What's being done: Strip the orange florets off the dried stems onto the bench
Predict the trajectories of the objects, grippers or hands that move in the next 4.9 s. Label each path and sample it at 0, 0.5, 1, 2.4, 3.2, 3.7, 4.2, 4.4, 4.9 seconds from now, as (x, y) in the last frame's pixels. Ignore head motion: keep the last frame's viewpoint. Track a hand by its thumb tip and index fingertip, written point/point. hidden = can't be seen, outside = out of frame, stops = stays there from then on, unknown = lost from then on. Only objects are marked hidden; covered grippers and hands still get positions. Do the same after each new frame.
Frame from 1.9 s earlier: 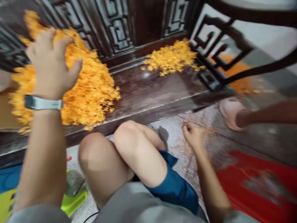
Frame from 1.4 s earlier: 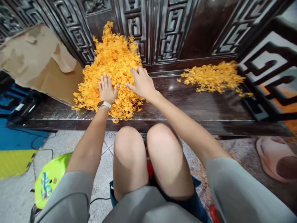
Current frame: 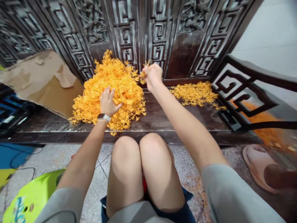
branching stem with orange florets: (143, 74) (137, 48) (149, 61) (150, 108) (186, 109) (165, 96) (158, 89) (160, 88) (154, 108)
left hand: (122, 105)/(114, 90) (123, 100)/(109, 87) (118, 102)/(105, 89) (118, 99)/(114, 83) (145, 94)/(136, 77) (165, 94)/(161, 99) (155, 100)/(147, 91) (157, 95)/(151, 96) (159, 98)/(154, 101)
right hand: (143, 59)/(147, 69) (129, 22)/(140, 31) (163, 43)/(163, 35) (152, 108)/(156, 113) (191, 97)/(187, 106) (151, 105)/(150, 106) (153, 111)/(150, 96) (152, 109)/(150, 94) (161, 85)/(168, 77)

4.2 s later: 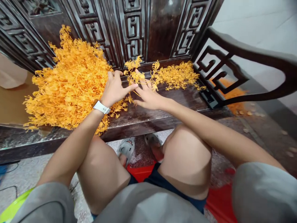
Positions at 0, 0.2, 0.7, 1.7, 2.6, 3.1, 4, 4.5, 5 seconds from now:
branching stem with orange florets: (138, 74) (140, 72) (136, 98) (153, 98) (144, 99) (138, 102) (135, 104) (143, 98) (140, 99)
left hand: (136, 87)/(127, 78) (137, 82)/(130, 83) (140, 85)/(135, 89) (154, 90)/(152, 84) (151, 84)/(146, 90) (152, 93)/(151, 98) (142, 71)/(144, 79) (139, 66)/(146, 68) (146, 78)/(141, 81)
right hand: (136, 101)/(130, 84) (134, 99)/(130, 81) (140, 68)/(148, 56) unknown

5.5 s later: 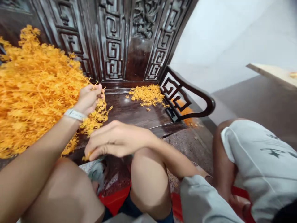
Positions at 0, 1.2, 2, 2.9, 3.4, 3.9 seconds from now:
branching stem with orange florets: (99, 110) (131, 112) (130, 102) (128, 105) (120, 101) (122, 107)
left hand: (103, 88)/(101, 89) (130, 99)/(126, 102) (132, 96)/(127, 100) (138, 107)/(129, 112) (124, 100)/(118, 100) (132, 109)/(122, 109)
right hand: (95, 146)/(96, 151) (133, 90)/(126, 97) (128, 92)/(128, 97) (132, 90)/(127, 96) (125, 94)/(125, 97) (125, 96)/(128, 102)

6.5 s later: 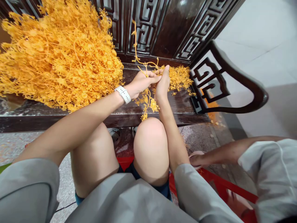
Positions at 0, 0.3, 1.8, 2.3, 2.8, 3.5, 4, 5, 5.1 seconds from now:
branching stem with orange florets: (145, 77) (145, 76) (149, 69) (156, 73) (154, 73) (153, 84) (161, 86) (156, 79) (157, 76)
left hand: (161, 79)/(157, 81) (158, 80)/(156, 77) (171, 55)/(156, 76) (173, 70)/(162, 82) (176, 66)/(157, 80) (168, 88)/(154, 81) (169, 99)/(158, 88) (167, 67)/(159, 65) (163, 66)/(156, 66)
right hand: (168, 62)/(156, 76) (172, 61)/(155, 75) (173, 64)/(160, 77) (175, 64)/(161, 78) (165, 63)/(155, 77) (175, 62)/(164, 79) (168, 73)/(168, 84) (198, 81)/(195, 83) (190, 85)/(192, 84)

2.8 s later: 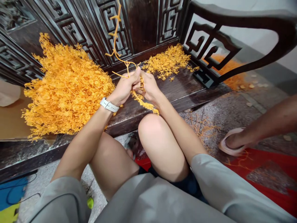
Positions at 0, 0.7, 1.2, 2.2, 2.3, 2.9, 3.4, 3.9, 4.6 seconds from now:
branching stem with orange florets: (130, 76) (134, 85) (141, 84) (136, 79) (136, 76) (134, 77) (131, 79) (149, 70) (146, 65)
left hand: (143, 61)/(134, 81) (147, 82)/(133, 82) (151, 92)/(137, 87) (139, 64)/(132, 66) (137, 65)/(131, 67) (137, 69)/(139, 72) (129, 56)/(132, 67) (132, 61)/(124, 67) (162, 70)/(160, 74)
right hand: (136, 62)/(136, 77) (145, 56)/(145, 74) (143, 68)/(149, 78) (184, 58)/(185, 61) (180, 65)/(184, 62) (167, 63)/(164, 63) (147, 74)/(148, 82) (167, 57)/(168, 67) (170, 57)/(163, 69)

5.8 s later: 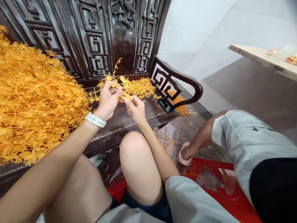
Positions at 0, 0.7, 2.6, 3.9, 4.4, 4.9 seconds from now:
branching stem with orange florets: (116, 85) (116, 84) (124, 102) (121, 87) (131, 86) (156, 86)
left hand: (124, 88)/(118, 86) (125, 90)/(119, 86) (126, 86)/(119, 98) (132, 101)/(131, 92) (137, 83)/(134, 91) (143, 79)/(142, 87)
right hand: (125, 97)/(128, 103) (130, 94)/(125, 104) (126, 86)/(126, 95) (129, 89)/(130, 98) (132, 85)/(129, 89) (152, 77)/(148, 85)

